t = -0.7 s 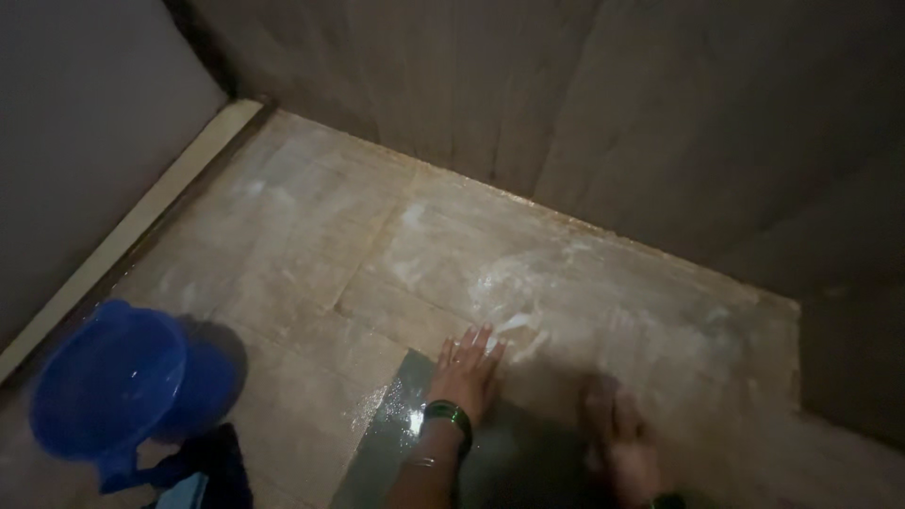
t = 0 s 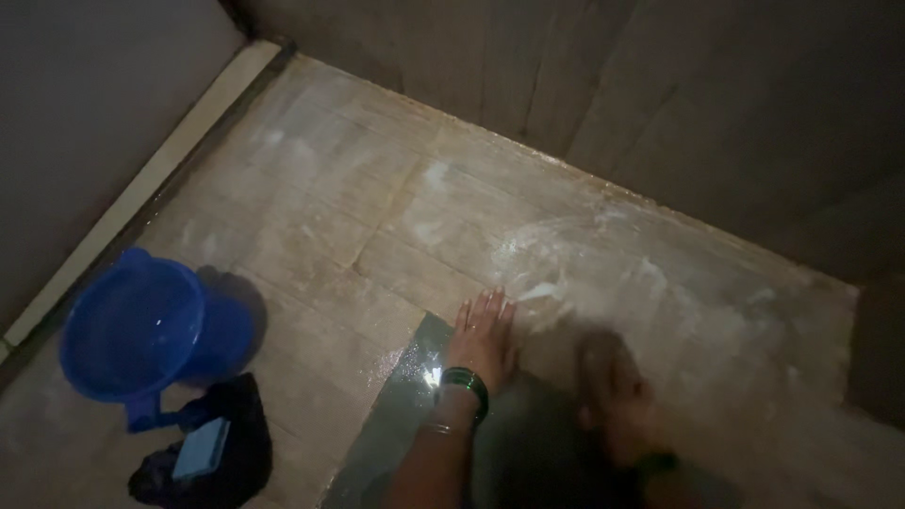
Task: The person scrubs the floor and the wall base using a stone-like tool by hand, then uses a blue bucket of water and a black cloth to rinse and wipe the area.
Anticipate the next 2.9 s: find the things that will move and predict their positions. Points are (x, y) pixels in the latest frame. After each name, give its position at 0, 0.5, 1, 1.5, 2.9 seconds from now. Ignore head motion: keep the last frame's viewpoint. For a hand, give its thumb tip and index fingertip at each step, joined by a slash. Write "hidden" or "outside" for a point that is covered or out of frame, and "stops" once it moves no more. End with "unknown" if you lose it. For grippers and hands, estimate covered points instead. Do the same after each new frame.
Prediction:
brown stone-like scrubber: (601, 362) (590, 384) (581, 288) (562, 268) (505, 247)
left hand: (518, 345)/(511, 298) (516, 342)/(500, 294) (514, 335)/(506, 294) (495, 328)/(491, 291) (482, 306)/(470, 270)
right hand: (583, 404)/(589, 346) (580, 430)/(583, 365) (564, 331)/(571, 289) (544, 311)/(553, 261) (507, 284)/(497, 247)

